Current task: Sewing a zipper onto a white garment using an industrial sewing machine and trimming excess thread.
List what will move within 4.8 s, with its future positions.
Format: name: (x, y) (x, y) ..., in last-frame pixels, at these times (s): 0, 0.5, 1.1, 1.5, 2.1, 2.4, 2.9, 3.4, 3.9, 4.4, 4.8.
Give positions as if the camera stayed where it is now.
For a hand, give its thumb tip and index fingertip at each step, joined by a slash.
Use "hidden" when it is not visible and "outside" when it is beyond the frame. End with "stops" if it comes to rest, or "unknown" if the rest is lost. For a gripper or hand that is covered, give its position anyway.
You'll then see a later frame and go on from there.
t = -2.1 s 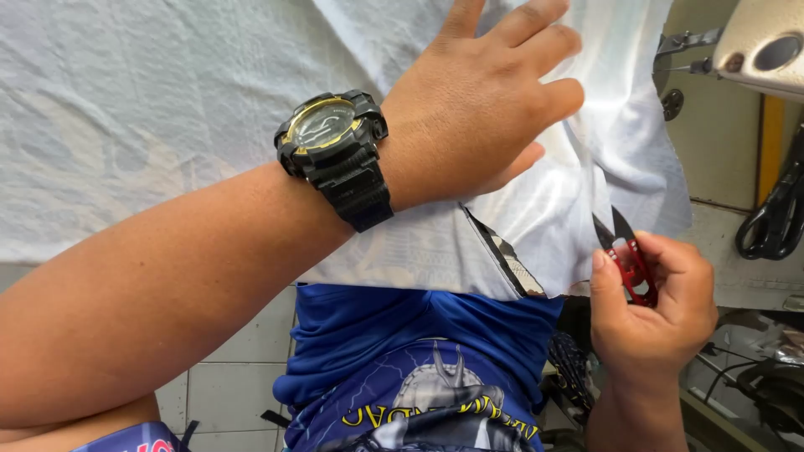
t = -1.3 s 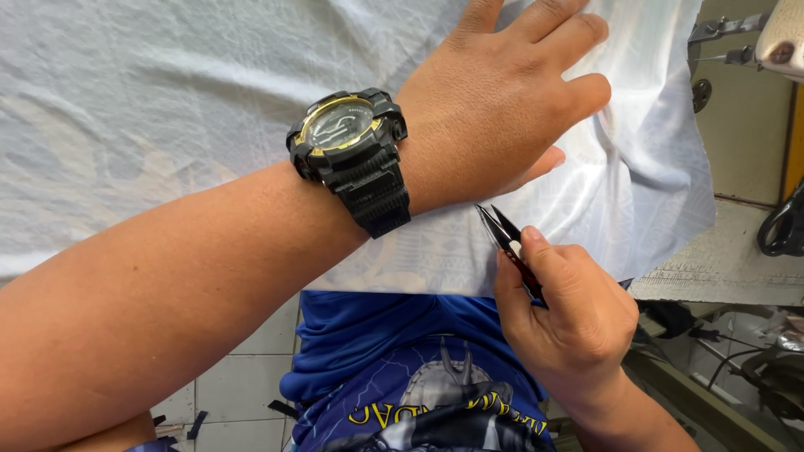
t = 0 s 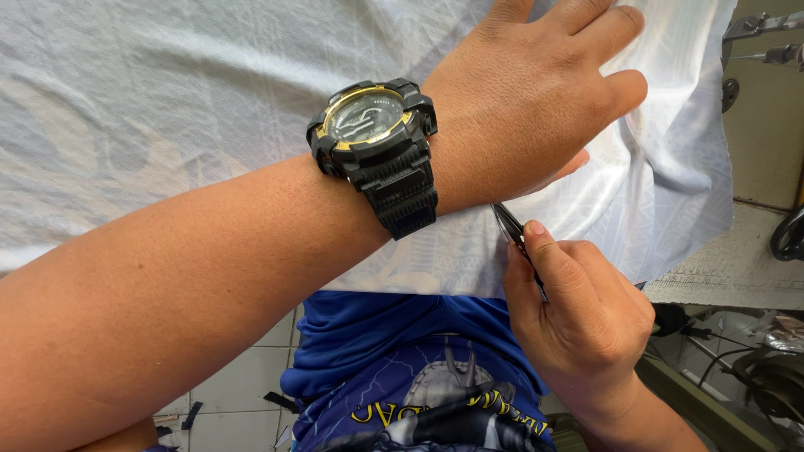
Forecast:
red thread snips: (519, 240) (520, 241) (757, 215) (756, 179) (754, 188) stops
white garment: (377, 53) (375, 51) outside outside outside outside outside outside outside outside outside
left hand: (572, 159)/(602, 107) (574, 158)/(602, 101) (572, 153)/(599, 101) (595, 63)/(622, 17) (641, 57)/(660, 14) (640, 65)/(660, 20) (623, 70)/(640, 25) (623, 70)/(649, 24) (630, 71)/(646, 27) (644, 79)/(666, 32) (642, 77)/(667, 30)
right hand: (524, 242)/(533, 228) (530, 247)/(537, 241) (742, 202)/(782, 189) (745, 184)/(790, 163) (664, 220)/(702, 191) (698, 231)/(735, 202) (726, 238)/(756, 205) (693, 241)/(719, 215) (705, 237)/(725, 209) (728, 245)/(737, 217) (732, 248)/(741, 222)

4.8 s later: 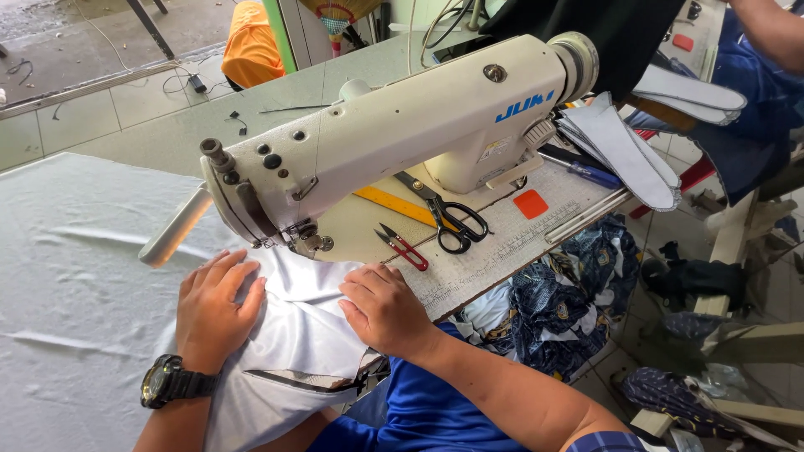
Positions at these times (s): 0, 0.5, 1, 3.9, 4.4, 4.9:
white garment: (136, 304) (137, 304) (140, 304) (138, 303) (140, 304) (127, 339)

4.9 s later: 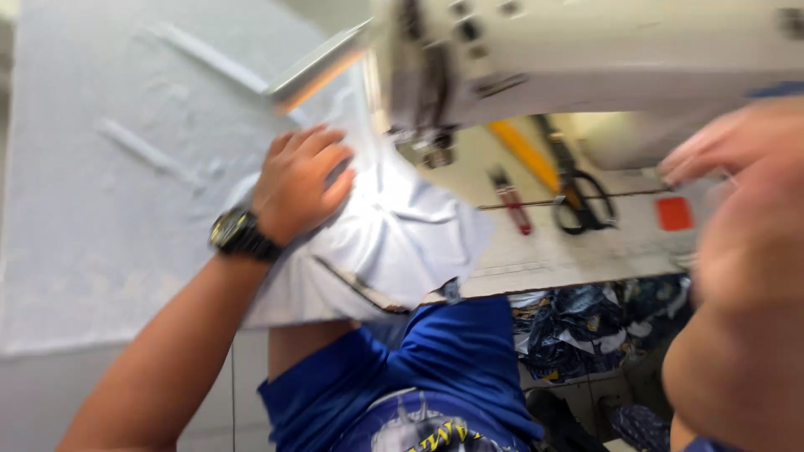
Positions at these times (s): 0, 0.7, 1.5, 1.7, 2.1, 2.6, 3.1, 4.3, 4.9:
white garment: (207, 176) (206, 161) (270, 236) (302, 232) (292, 182) (287, 192) (277, 190) (264, 153) (281, 134)
left hand: (347, 173)/(348, 158) (337, 160)/(322, 165) (296, 190)/(270, 142) (355, 182)/(328, 110) (337, 244)/(327, 213) (344, 256)/(335, 280) (359, 245)/(363, 231) (288, 284)/(242, 266) (299, 237)/(285, 193)
right hand: (773, 175)/(692, 175) (389, 223)/(380, 220) (348, 296)/(345, 282) (373, 274)/(369, 259) (395, 267)/(391, 259) (385, 279)/(381, 268) (387, 278)/(381, 269) (402, 275)/(396, 260) (397, 271)/(393, 255)

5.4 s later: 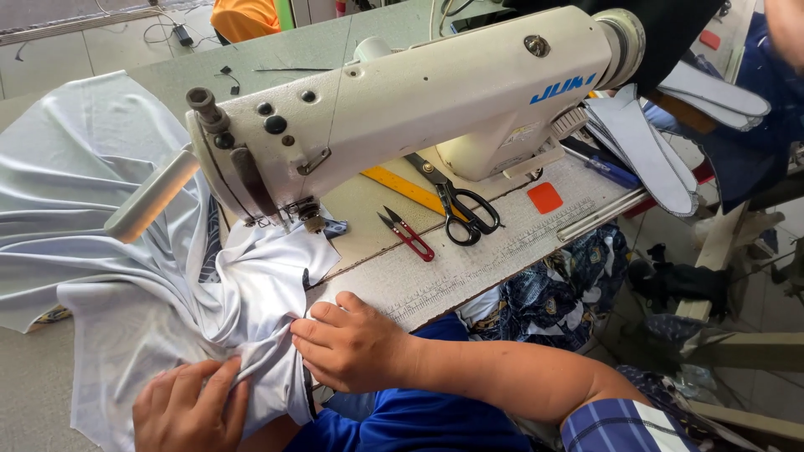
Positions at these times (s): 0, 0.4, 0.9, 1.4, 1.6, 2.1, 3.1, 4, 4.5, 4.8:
white garment: (151, 270) (155, 268) (154, 268) (153, 267) (154, 268) (163, 280) (165, 303) (172, 294) stops
left hand: (240, 370)/(235, 357) (271, 371)/(259, 360) (278, 368)/(268, 338) (277, 377)/(275, 356) (295, 379)/(279, 355) (280, 363)/(276, 348) (273, 352)/(265, 326) (282, 341)/(263, 314) (287, 339)/(270, 323) (288, 339)/(269, 328)
right hand: (300, 358)/(297, 337) (300, 357)/(297, 337) (297, 362)/(302, 341) (299, 365)/(303, 346) (303, 360)/(304, 345) (320, 329)/(308, 321) (282, 294)/(261, 282) (298, 317)/(292, 315) (306, 322)/(296, 321) (304, 325)/(296, 325)

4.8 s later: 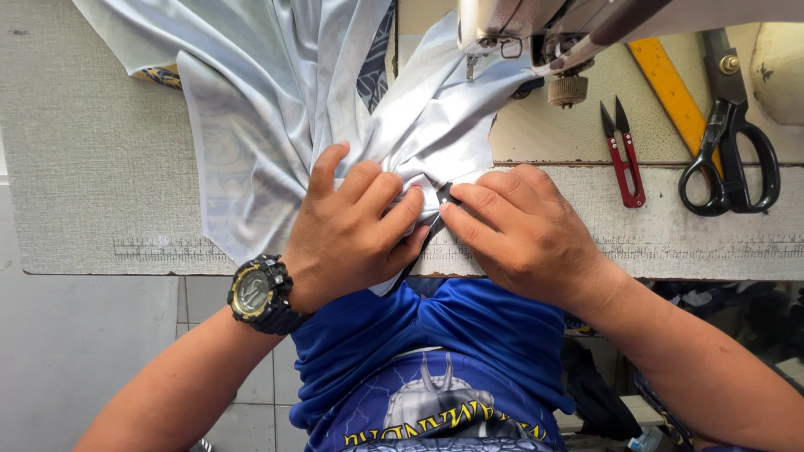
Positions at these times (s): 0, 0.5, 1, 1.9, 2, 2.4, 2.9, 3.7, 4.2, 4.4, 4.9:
white garment: (320, 100) (284, 53) (254, 50) (264, 31) (263, 31) (264, 38) (276, 37) (275, 30) (279, 27) stops
left hand: (427, 221)/(410, 196) (423, 220)/(419, 179) (360, 175)/(312, 152) (381, 232)/(371, 216) (377, 221)/(372, 203) (372, 222)/(372, 196) (363, 214)/(361, 210) stops
right hand: (463, 222)/(447, 213) (454, 234)/(436, 206) (455, 235)/(435, 209) (455, 257)/(464, 219) (453, 255)/(467, 227) (459, 244)/(478, 249) (469, 244)/(488, 244) stops

